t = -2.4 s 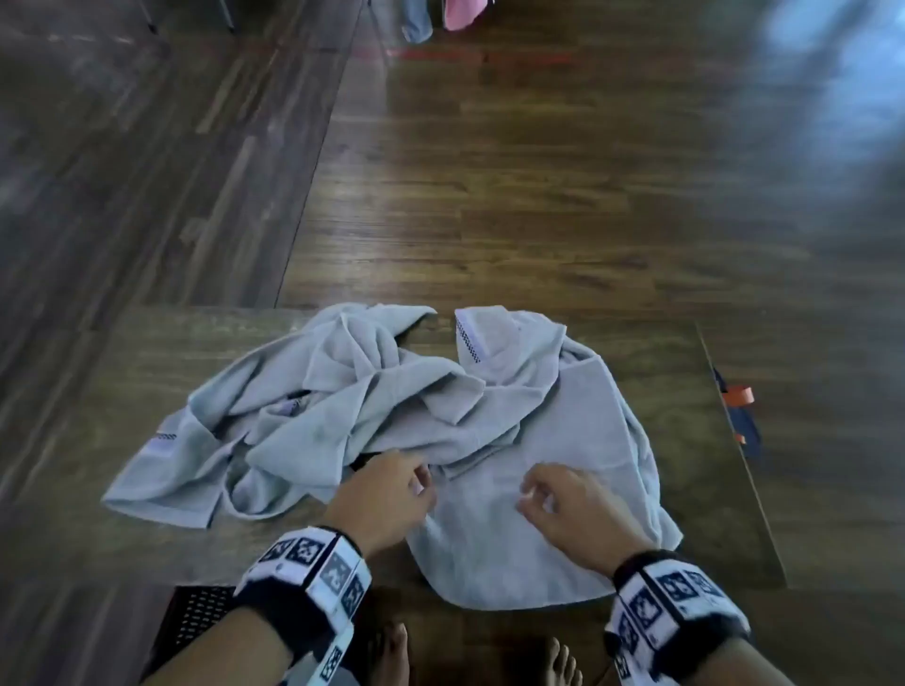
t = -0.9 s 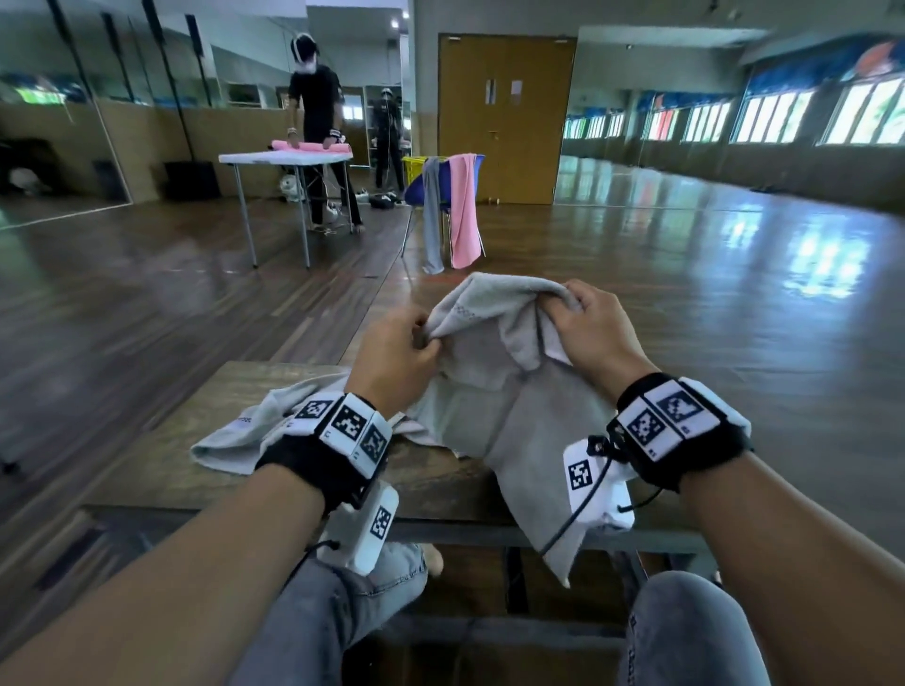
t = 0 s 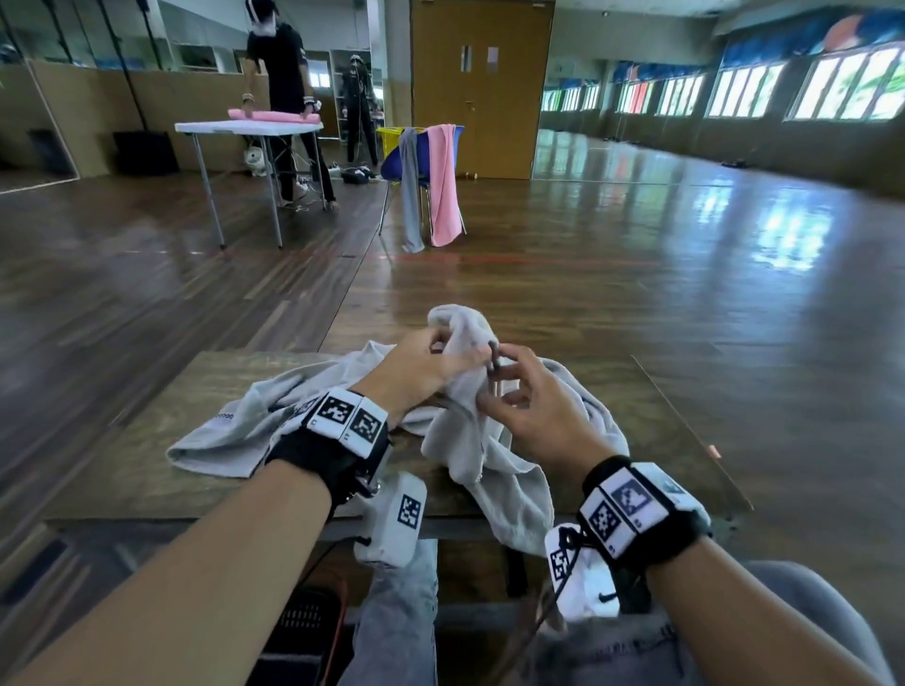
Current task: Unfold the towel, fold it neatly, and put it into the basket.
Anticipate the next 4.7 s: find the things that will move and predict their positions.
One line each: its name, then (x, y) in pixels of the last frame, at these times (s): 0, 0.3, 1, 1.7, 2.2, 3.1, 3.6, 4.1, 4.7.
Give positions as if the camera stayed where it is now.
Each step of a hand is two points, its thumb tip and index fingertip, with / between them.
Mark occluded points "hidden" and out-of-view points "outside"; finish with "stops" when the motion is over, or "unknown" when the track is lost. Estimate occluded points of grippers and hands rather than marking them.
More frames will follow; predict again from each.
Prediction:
light grey towel with checkered stripe: (478, 417) (482, 421) (513, 421) (522, 441) (501, 458) (475, 274) (488, 309) (496, 351) (552, 391)
left hand: (486, 346)/(474, 351) (455, 366)/(477, 359) (506, 363)/(513, 386) (505, 387)/(497, 393) (431, 393)/(423, 415) (443, 266)/(439, 270) (434, 296)/(440, 291) (425, 357)/(424, 368) (432, 365)/(417, 388)
right hand: (477, 395)/(486, 354) (499, 359)/(503, 375) (568, 326)/(568, 337) (529, 351)/(532, 358) (575, 421)/(601, 439) (512, 259)/(509, 258) (553, 279)/(537, 269) (571, 369)/(559, 368) (655, 387)/(655, 397)

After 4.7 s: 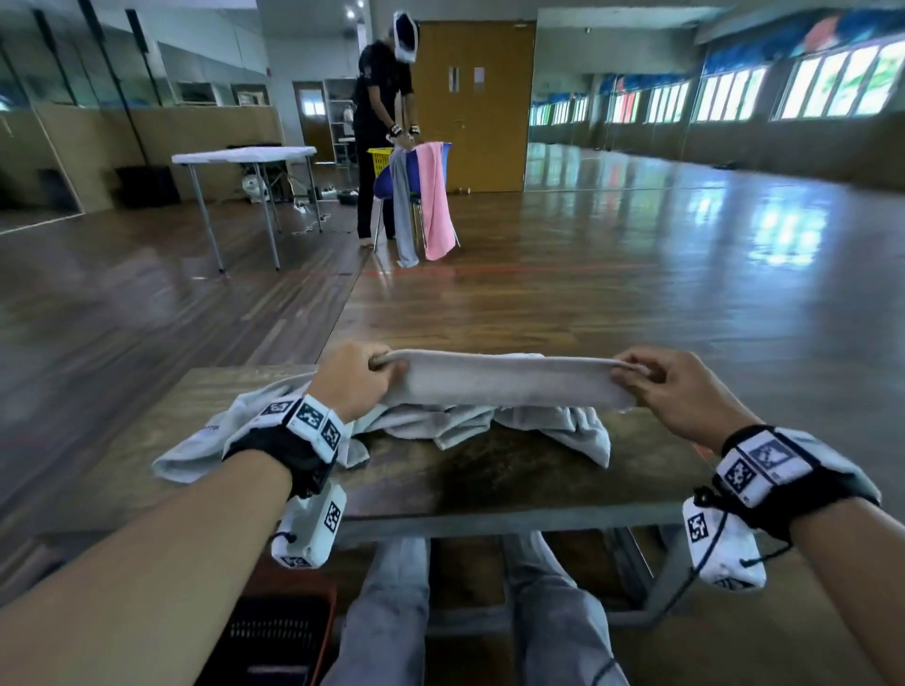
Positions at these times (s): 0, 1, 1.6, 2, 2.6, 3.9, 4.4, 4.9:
light grey towel with checkered stripe: (509, 380) (500, 413) (503, 438) (494, 403) (495, 440) (488, 443) (499, 433) (496, 406)
left hand: (397, 362)/(379, 384) (434, 339)/(423, 350) (438, 379)/(432, 382) (420, 360)/(412, 360) (511, 403)/(509, 405) (519, 409)/(517, 401) (518, 409)/(504, 414) (401, 383)/(379, 395)
right hand: (609, 372)/(608, 381) (568, 349)/(585, 361) (548, 378)/(547, 379) (565, 348)/(564, 344) (538, 415)/(535, 413) (516, 404)/(521, 401) (513, 394)/(511, 389) (588, 309)/(588, 305)

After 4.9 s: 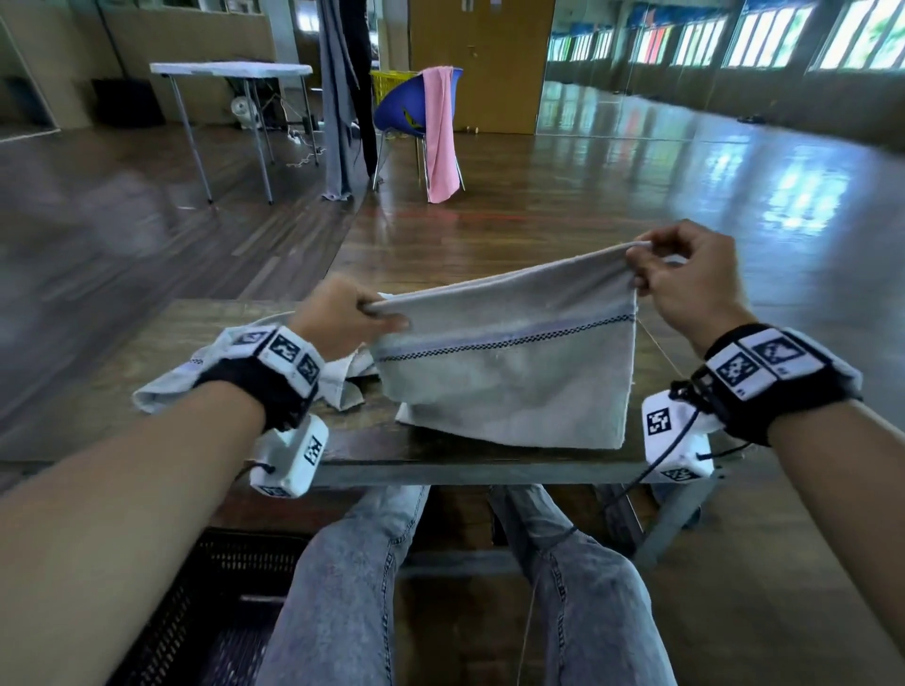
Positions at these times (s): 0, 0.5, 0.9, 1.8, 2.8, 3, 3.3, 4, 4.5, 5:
light grey towel with checkered stripe: (512, 354) (491, 290) (488, 369) (469, 415) (479, 395) (495, 313) (487, 407) (483, 410) (478, 418) (478, 422)
left hand: (406, 323)/(380, 336) (371, 204)/(376, 188) (369, 358)/(363, 354) (382, 374)/(377, 377) (385, 359)/(384, 352) (390, 287)/(395, 269) (385, 416)/(387, 398) (380, 417)/(366, 432) (442, 419)/(429, 426) (469, 411)/(470, 379)
right hand: (626, 249)/(629, 243) (625, 198)/(634, 190) (624, 364)/(625, 362) (545, 374)/(546, 374) (570, 348)/(565, 335) (606, 293)/(603, 284) (602, 417)/(587, 406) (591, 426)/(593, 425) (516, 439)/(521, 441) (471, 409)/(467, 377)

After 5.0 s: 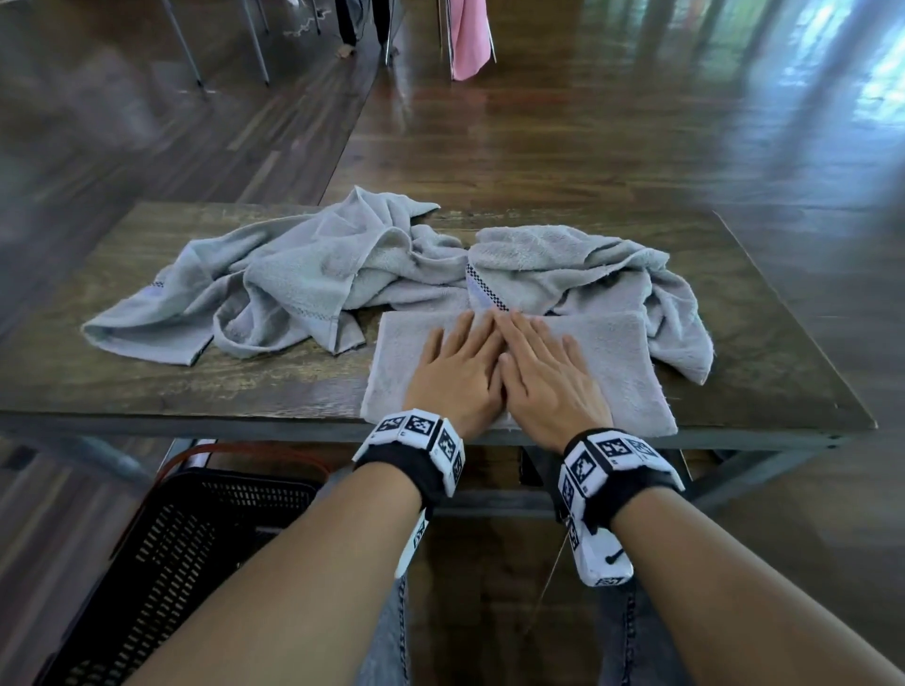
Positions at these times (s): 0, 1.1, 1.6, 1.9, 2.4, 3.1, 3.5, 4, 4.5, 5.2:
light grey towel with checkered stripe: (516, 372) (516, 372) (516, 372) (516, 372) (516, 372) (516, 372) (531, 380) (564, 357) (588, 368) (562, 368)
left hand: (503, 358)/(506, 314) (473, 361)/(450, 314) (458, 367)/(424, 316) (455, 366)/(417, 316) (455, 366)/(420, 317) (434, 368)/(367, 358) (431, 374)/(398, 370) (567, 316)/(544, 252) (615, 444)/(611, 385) (612, 424)/(615, 402)
right hand: (506, 356)/(502, 311) (548, 367)/(578, 321) (560, 372)/(610, 326) (562, 373)/(617, 329) (467, 376)/(491, 325) (467, 377)/(490, 325) (469, 378)/(491, 327) (588, 286)/(530, 327) (637, 377)/(653, 358) (624, 397)/(626, 376)

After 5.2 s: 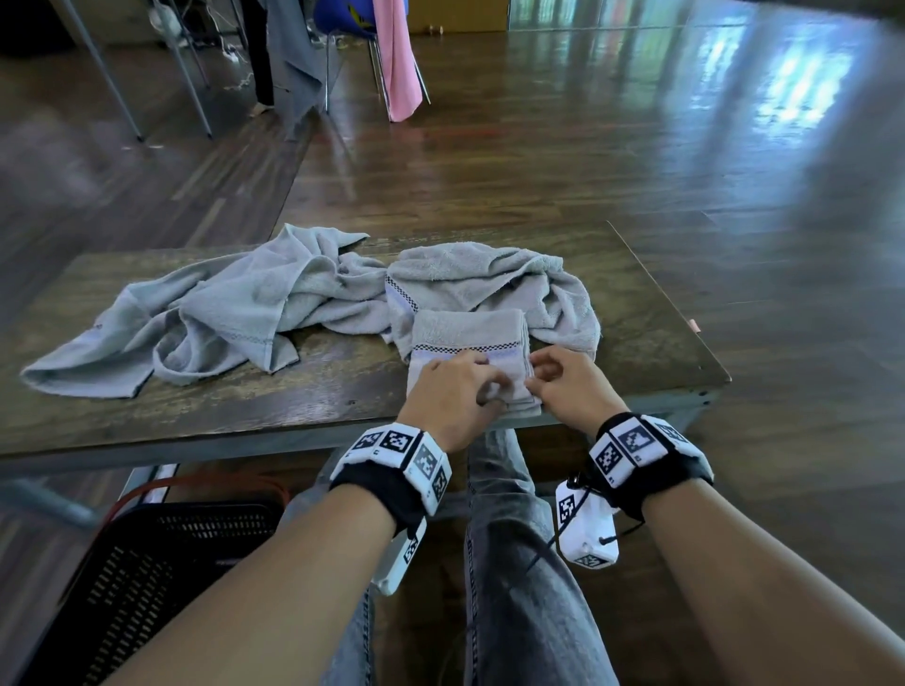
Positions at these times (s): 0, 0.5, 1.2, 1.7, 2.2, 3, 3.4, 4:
left hand: (509, 400)/(513, 382) (516, 385)/(521, 385) (526, 403)/(537, 390) (461, 344)/(467, 324) (463, 351)/(451, 316) (438, 348)/(434, 313) (430, 350)/(423, 314) (452, 354)/(421, 350)
right hand: (525, 379)/(528, 362) (546, 389)/(516, 378) (553, 361)/(527, 367) (502, 362)/(495, 330) (471, 346)/(483, 313) (487, 351)/(517, 316) (486, 352)/(517, 316) (490, 361)/(518, 323)

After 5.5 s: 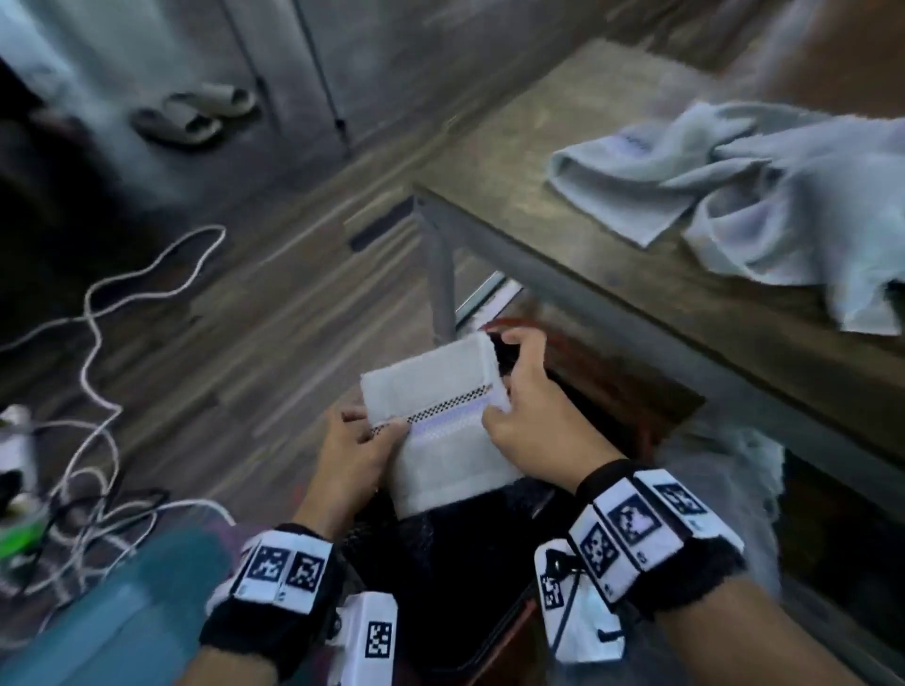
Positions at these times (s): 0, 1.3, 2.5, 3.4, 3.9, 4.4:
light grey towel with checkered stripe: (438, 421) (436, 504) hidden hidden hidden hidden
left hand: (403, 422)/(377, 414) (434, 510)/(420, 526) outside unknown
right hand: (494, 406)/(499, 343) (455, 448)/(449, 436) outside unknown

